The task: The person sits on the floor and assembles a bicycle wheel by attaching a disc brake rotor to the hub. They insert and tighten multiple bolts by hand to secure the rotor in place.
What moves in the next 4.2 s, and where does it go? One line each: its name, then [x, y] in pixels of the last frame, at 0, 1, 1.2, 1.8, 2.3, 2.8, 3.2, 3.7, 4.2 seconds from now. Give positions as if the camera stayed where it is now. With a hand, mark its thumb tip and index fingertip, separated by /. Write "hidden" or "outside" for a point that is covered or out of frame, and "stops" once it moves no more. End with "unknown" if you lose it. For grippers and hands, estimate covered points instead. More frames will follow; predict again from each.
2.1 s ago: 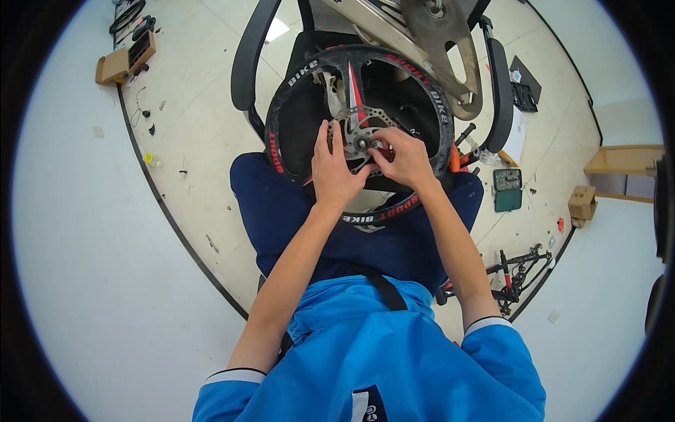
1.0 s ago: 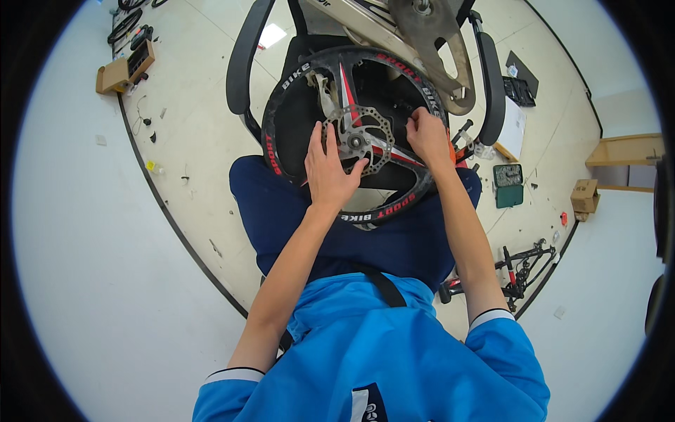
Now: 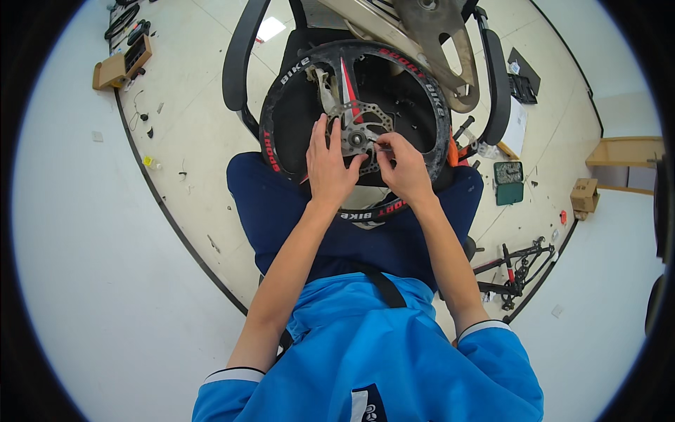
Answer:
right hand: [380, 150]/[381, 141] [374, 149]/[377, 142] [373, 149]/[377, 142] [374, 149]/[374, 140] [372, 147]/[370, 139] [371, 140]/[377, 137] [372, 145]/[377, 140] stops

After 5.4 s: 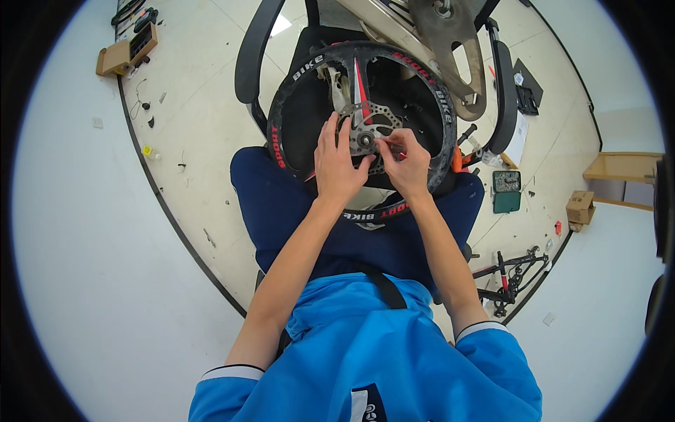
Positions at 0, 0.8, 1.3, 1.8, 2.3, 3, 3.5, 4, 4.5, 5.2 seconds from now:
black hex key: [392, 142] [392, 135] [391, 147] [391, 148] [393, 142] [392, 147] [386, 157] [422, 123] [407, 120] [403, 173]
right hand: [377, 140]/[386, 141] [386, 141]/[387, 135] [402, 158]/[401, 152] [405, 158]/[403, 151] [409, 145]/[407, 140] [408, 153]/[404, 147] [391, 168]/[392, 164] [416, 138]/[420, 134] [414, 137]/[418, 132] [384, 179]/[379, 184]

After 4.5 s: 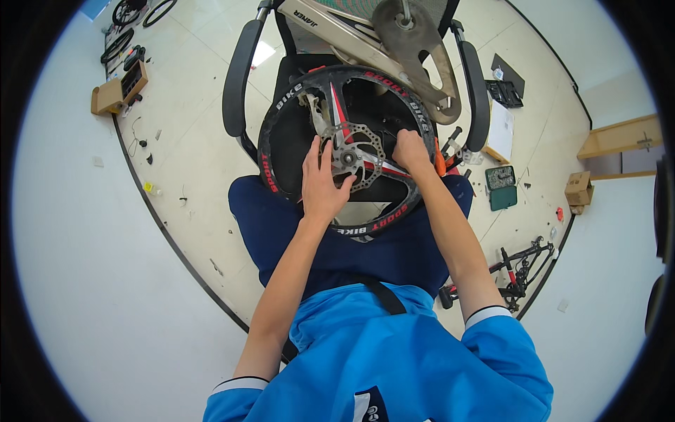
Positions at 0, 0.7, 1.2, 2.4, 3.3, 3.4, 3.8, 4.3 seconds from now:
black hex key: [390, 133] [389, 184] [393, 183] [384, 166] [374, 174] [374, 173] [365, 180] [363, 184]
left hand: [351, 178]/[330, 141] [362, 199]/[360, 193] [354, 174]/[352, 173] [350, 169]/[348, 171] [353, 174]/[352, 166] stops
right hand: [399, 148]/[402, 143] [371, 192]/[368, 198] [380, 191]/[374, 201] [365, 166]/[361, 168] [358, 173]/[357, 165] [359, 173]/[357, 163] [359, 178]/[356, 169] [357, 177]/[353, 169]

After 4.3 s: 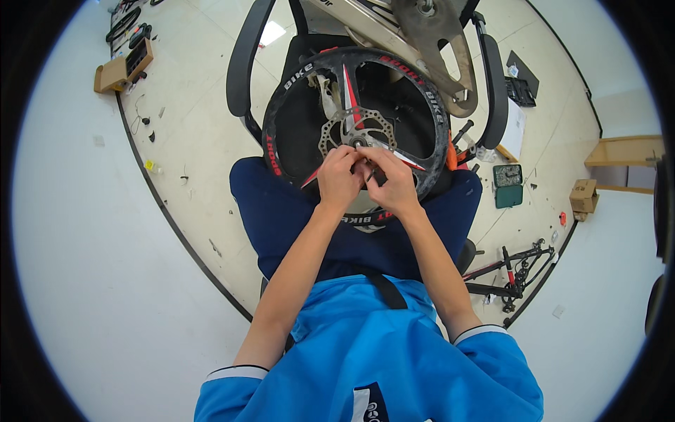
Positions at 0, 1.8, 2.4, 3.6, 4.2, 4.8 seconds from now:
black hex key: [371, 173] [372, 169] [373, 166] [374, 161] [374, 161] [375, 152]
right hand: [365, 166]/[362, 157] [365, 170]/[363, 158] [368, 169]/[369, 159] [380, 168]/[382, 162] [380, 166]/[379, 160] [381, 155]/[378, 150]

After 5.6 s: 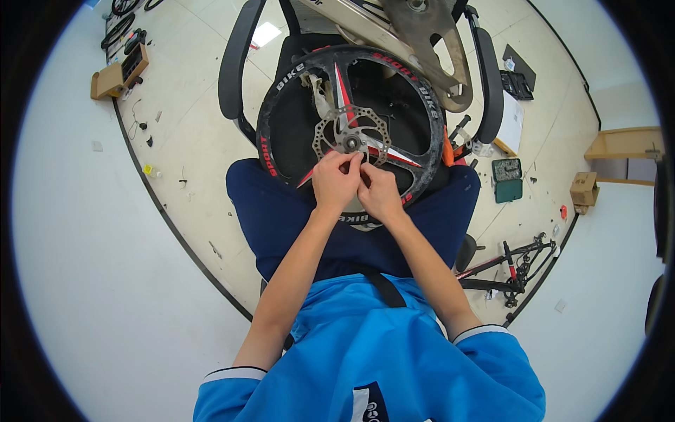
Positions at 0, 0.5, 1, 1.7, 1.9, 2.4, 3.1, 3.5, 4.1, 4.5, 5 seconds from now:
black hex key: [366, 161] [366, 164] [366, 161] [368, 159] [368, 160] [368, 162] [372, 192] [360, 196] [406, 156] [388, 123] [388, 148]
left hand: [358, 156]/[353, 154] [358, 158]/[354, 157] [357, 155]/[360, 160] [362, 154]/[359, 161] [365, 156]/[357, 161] [339, 155]/[332, 164] [338, 171]/[337, 186] [332, 169]/[330, 184] [331, 168]/[331, 180] [335, 171]/[332, 178] [319, 152]/[318, 155]
right hand: [355, 174]/[357, 171] [369, 172]/[370, 166] [371, 165]/[372, 159] [369, 165]/[373, 163] [366, 168]/[369, 166] [367, 173]/[369, 175] [360, 190]/[369, 201] [347, 195]/[355, 208] [409, 147]/[402, 164] [385, 128]/[387, 135] [386, 148]/[383, 161]

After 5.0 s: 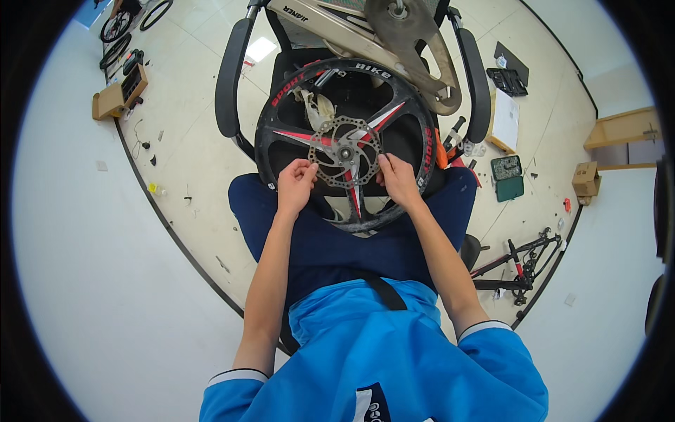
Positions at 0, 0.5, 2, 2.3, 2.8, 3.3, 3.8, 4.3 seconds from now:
black hex key: [383, 155] hidden [381, 183] [373, 184] [376, 182] stops
left hand: [316, 164]/[316, 167] [316, 165]/[317, 168] [375, 198]/[376, 193] [369, 194]/[372, 191] [368, 191]/[368, 185] [351, 154]/[352, 150] stops
right hand: [381, 155]/[379, 169] [388, 134]/[394, 140] [380, 200]/[380, 201] [371, 197]/[372, 198] [376, 191]/[375, 195] [377, 197]/[376, 200] [378, 198]/[377, 202] [383, 192]/[382, 202]

